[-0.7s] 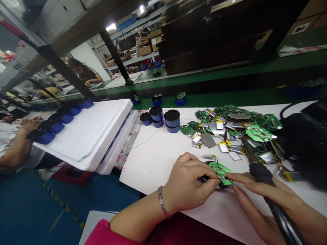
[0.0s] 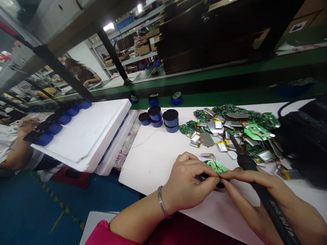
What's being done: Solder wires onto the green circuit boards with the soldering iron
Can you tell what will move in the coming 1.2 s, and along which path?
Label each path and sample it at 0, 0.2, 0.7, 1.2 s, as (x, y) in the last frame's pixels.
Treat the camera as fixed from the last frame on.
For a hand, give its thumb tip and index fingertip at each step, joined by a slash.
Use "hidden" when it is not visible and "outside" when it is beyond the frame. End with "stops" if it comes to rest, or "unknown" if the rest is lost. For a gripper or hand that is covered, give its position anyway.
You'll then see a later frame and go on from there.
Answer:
black soldering iron: (255, 178) (256, 177) (259, 177) (263, 175)
right hand: (228, 188)/(226, 173) (231, 184)/(233, 171) (230, 179)/(235, 170) (227, 181)/(232, 168)

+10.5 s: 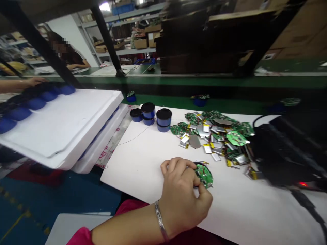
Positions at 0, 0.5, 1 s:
left hand: (196, 185)/(197, 188) (196, 185)/(198, 188) (198, 187)/(199, 180)

